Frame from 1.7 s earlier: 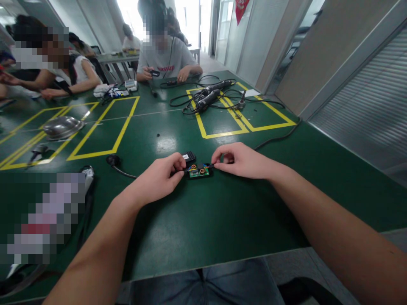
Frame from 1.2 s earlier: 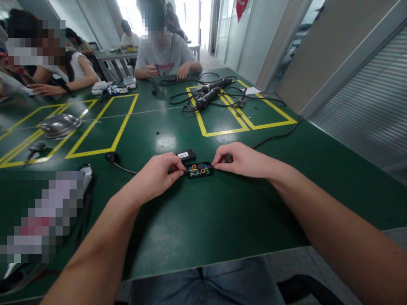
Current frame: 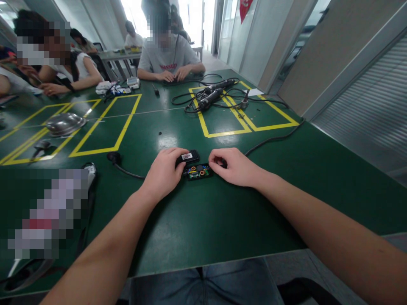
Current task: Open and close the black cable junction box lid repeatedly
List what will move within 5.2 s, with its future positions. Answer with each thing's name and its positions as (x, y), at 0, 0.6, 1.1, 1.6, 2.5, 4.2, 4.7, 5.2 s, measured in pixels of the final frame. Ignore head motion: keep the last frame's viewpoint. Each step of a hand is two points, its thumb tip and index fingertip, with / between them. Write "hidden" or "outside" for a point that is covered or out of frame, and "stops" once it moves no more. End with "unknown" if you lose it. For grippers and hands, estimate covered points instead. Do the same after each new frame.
black junction box lid with white label: (188, 158) (198, 169) (199, 170) (198, 170) (200, 169) (192, 158) (186, 160) (186, 160)
left hand: (183, 161)/(190, 155) (193, 175)/(200, 168) (195, 178)/(200, 167) (196, 178)/(201, 167) (197, 177)/(203, 166) (192, 164)/(195, 169) (192, 173)/(190, 173) (186, 178)/(183, 181)
right hand: (210, 164)/(211, 168) (209, 156)/(208, 162) (205, 164)/(205, 166) (203, 180)/(203, 168) (207, 177)/(203, 169) unknown

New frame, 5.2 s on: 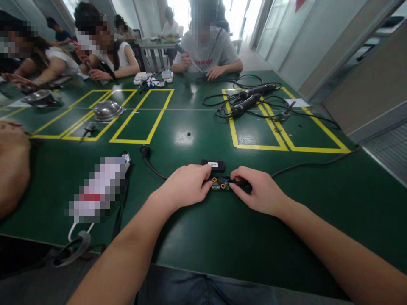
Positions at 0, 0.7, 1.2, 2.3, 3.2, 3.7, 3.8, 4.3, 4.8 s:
black junction box lid with white label: (213, 165) (213, 165) (213, 165) (216, 165) (222, 182) (223, 183) (223, 183) (223, 179) (223, 167)
black junction box base with cable: (221, 184) (222, 183) (224, 187) (223, 185) (228, 188) (227, 188) (226, 188) (226, 183) (225, 171)
left hand: (209, 182)/(206, 184) (203, 183)/(205, 185) (204, 186)/(209, 189) (210, 168)/(214, 162) (218, 189)/(227, 179) (221, 190)/(227, 180) (221, 190)/(228, 180) (221, 187)/(227, 176) (220, 174)/(225, 164)
right hand: (232, 184)/(233, 184) (238, 184)/(234, 186) (238, 186)/(237, 190) (241, 181)/(237, 180) (237, 190)/(229, 176) (226, 192)/(228, 181) (225, 192)/(228, 181) (225, 188)/(227, 179) (225, 173)/(225, 165)

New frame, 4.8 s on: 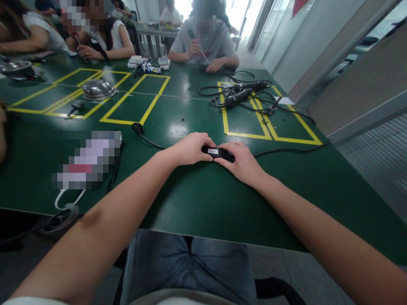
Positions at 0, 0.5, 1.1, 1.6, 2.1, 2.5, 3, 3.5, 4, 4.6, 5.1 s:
black junction box lid with white label: (213, 152) (216, 150) (225, 148) (224, 154) (220, 154) (208, 136) (204, 139) (199, 137) (199, 137) (199, 137) (203, 139)
black junction box base with cable: (215, 157) (218, 154) (226, 153) (225, 156) (222, 157) (216, 154) (214, 154) (215, 157) stops
left hand: (210, 159)/(215, 150) (209, 160)/(211, 153) (213, 163)/(214, 156) (228, 159)/(219, 152) (228, 157)/(220, 151) (216, 134)/(212, 131) (208, 139)/(207, 132) (208, 138)/(200, 150) (209, 140)/(202, 150) (206, 142)/(201, 148) (209, 142)/(210, 139)
right hand: (215, 159)/(215, 152) (213, 159)/(215, 145) (225, 158)/(225, 141) (227, 160)/(230, 131) (223, 162)/(222, 132) (220, 161)/(220, 132) (220, 154)/(217, 147) (217, 155)/(220, 156) (216, 155)/(220, 154) (229, 149)/(223, 152) (228, 150)/(222, 152)

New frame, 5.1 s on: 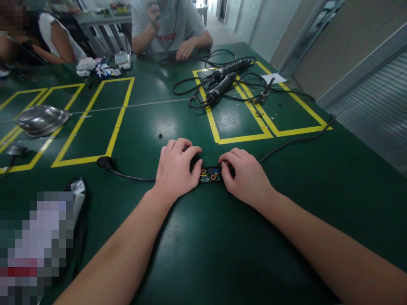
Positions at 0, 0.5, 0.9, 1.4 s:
black junction box lid with white label: (190, 158) (207, 170) (210, 174) (214, 176)
black junction box base with cable: (210, 175) (214, 175) (214, 179) (216, 180)
left hand: (198, 159)/(199, 154) (213, 173)/(216, 157) (215, 179)/(221, 165) (220, 180)/(222, 164)
right hand: (222, 163)/(217, 166) (226, 157)/(218, 155) stops

